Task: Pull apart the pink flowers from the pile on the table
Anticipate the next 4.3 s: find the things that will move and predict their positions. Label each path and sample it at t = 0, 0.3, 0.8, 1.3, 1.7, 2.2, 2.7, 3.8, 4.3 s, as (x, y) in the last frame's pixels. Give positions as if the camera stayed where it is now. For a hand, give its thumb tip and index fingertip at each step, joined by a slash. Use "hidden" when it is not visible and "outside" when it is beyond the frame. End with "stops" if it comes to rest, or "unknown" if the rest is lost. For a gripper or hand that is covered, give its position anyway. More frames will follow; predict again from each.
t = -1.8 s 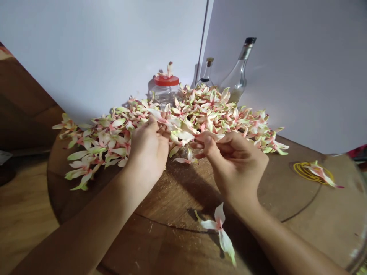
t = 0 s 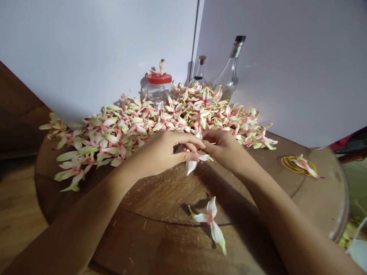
pink and white flower: (196, 156) (198, 158) (205, 143) (201, 164) (198, 181) stops
pink and white flower: hidden hidden hidden hidden (211, 131) (193, 144) (186, 145) (189, 142) (182, 131)
left hand: (200, 157)/(205, 154) (202, 154)/(203, 159) (203, 152)/(216, 162) unknown
right hand: (198, 142)/(198, 150) (190, 148)/(193, 151) (204, 136)/(207, 136) (240, 115)/(245, 117) (222, 116)/(218, 134) (201, 126)/(190, 139) (198, 129)/(183, 144) (188, 139)/(186, 154) (198, 136)/(192, 144)

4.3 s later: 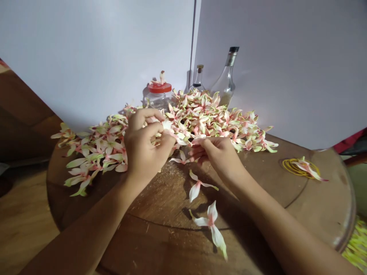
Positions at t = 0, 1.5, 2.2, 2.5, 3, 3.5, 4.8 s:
pink and white flower: (181, 137) (204, 149) (204, 143) (205, 142) (214, 170) (208, 190) (208, 190)
pink and white flower: hidden hidden hidden hidden hidden (200, 145) (182, 137)
left hand: (168, 133)/(168, 143) (178, 128)/(184, 125) (198, 156)/(209, 156) (195, 153)/(209, 155) (212, 171)/(227, 179) (197, 145)/(203, 139) (168, 131)/(171, 136)
right hand: (197, 141)/(191, 149) (223, 123)/(222, 138) (211, 134)/(216, 148) (217, 130)/(216, 139) (249, 123)/(245, 128) (202, 139)/(201, 150) (198, 142)/(195, 149)

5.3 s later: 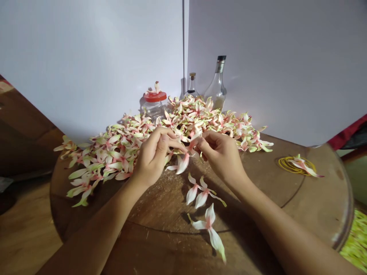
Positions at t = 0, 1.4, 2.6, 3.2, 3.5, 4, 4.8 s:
pink and white flower: (186, 157) (181, 151) (199, 190) stops
pink and white flower: hidden hidden (183, 152) (192, 143) (186, 148) (192, 151) (189, 151)
left hand: (173, 140)/(180, 143) (179, 150)/(185, 159) (181, 146)/(183, 145) (171, 140)/(176, 143) (178, 142)/(183, 138) (186, 157)/(189, 158) (184, 150)/(187, 154)
right hand: (200, 143)/(197, 150) (243, 122)/(248, 127) (185, 146)/(182, 154) (198, 137)/(201, 149) (190, 143)/(194, 152) (195, 141)/(197, 151) (195, 140)/(199, 150)

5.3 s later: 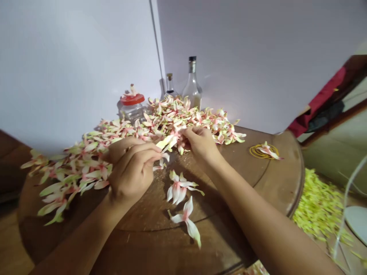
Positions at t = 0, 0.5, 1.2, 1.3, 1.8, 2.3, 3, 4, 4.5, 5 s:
pink and white flower: (169, 142) (174, 164) (182, 197) stops
pink and white flower: hidden hidden (159, 145) (156, 154) (154, 148) (155, 155) (160, 157) (169, 143) (175, 145) (185, 178)
right hand: (179, 130)/(183, 139) (205, 120)/(210, 125) (159, 144)/(163, 154) (155, 147)/(159, 155) (154, 146)/(157, 155) (156, 145)/(159, 153) (167, 135)/(170, 146) (178, 134)/(184, 144) (191, 125)/(199, 133) (188, 123)/(187, 133)

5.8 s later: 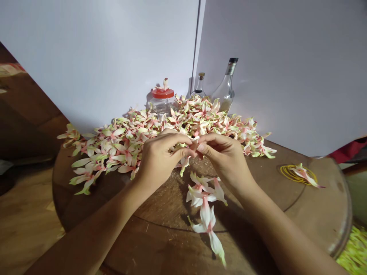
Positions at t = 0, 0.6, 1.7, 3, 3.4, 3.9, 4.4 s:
pink and white flower: (190, 151) (191, 150) (180, 134) (208, 142) (209, 189) (204, 193) (204, 193)
pink and white flower: hidden hidden hidden hidden hidden (192, 144) (209, 142)
left hand: (195, 149)/(194, 146) (195, 148)/(193, 148) (164, 130)/(167, 133) (195, 155)/(192, 166) (216, 175)/(217, 167) (188, 141)/(188, 145) (205, 166)/(205, 164)
right hand: (195, 146)/(195, 147) (196, 143)/(196, 148) (209, 132)/(208, 141) (230, 125)/(237, 138) (252, 117)/(250, 125) (199, 139)/(198, 144) (217, 127)/(215, 137)

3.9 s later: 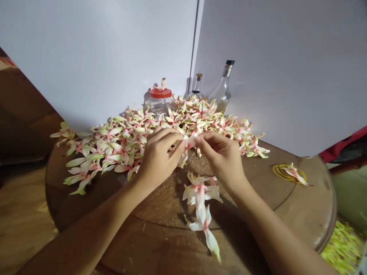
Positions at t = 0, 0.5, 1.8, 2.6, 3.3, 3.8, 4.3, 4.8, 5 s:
pink and white flower: (189, 144) (205, 142) (195, 143) (191, 145) (178, 182) stops
pink and white flower: hidden hidden hidden hidden hidden (196, 126) (187, 138) stops
left hand: (185, 141)/(185, 145) (201, 166)/(202, 164) (189, 150)/(189, 151) (188, 149)/(184, 158) (189, 149)/(192, 147) (182, 145)/(185, 147) (187, 142)/(186, 130) (191, 143)/(195, 139) (191, 143)/(194, 145)
right hand: (196, 140)/(194, 144) (213, 128)/(211, 137) (203, 133)/(203, 141) (244, 123)/(247, 130) (225, 125)/(224, 135) (198, 122)/(196, 123) (190, 142)/(188, 142) (194, 146)/(189, 146) (194, 148)/(189, 147)

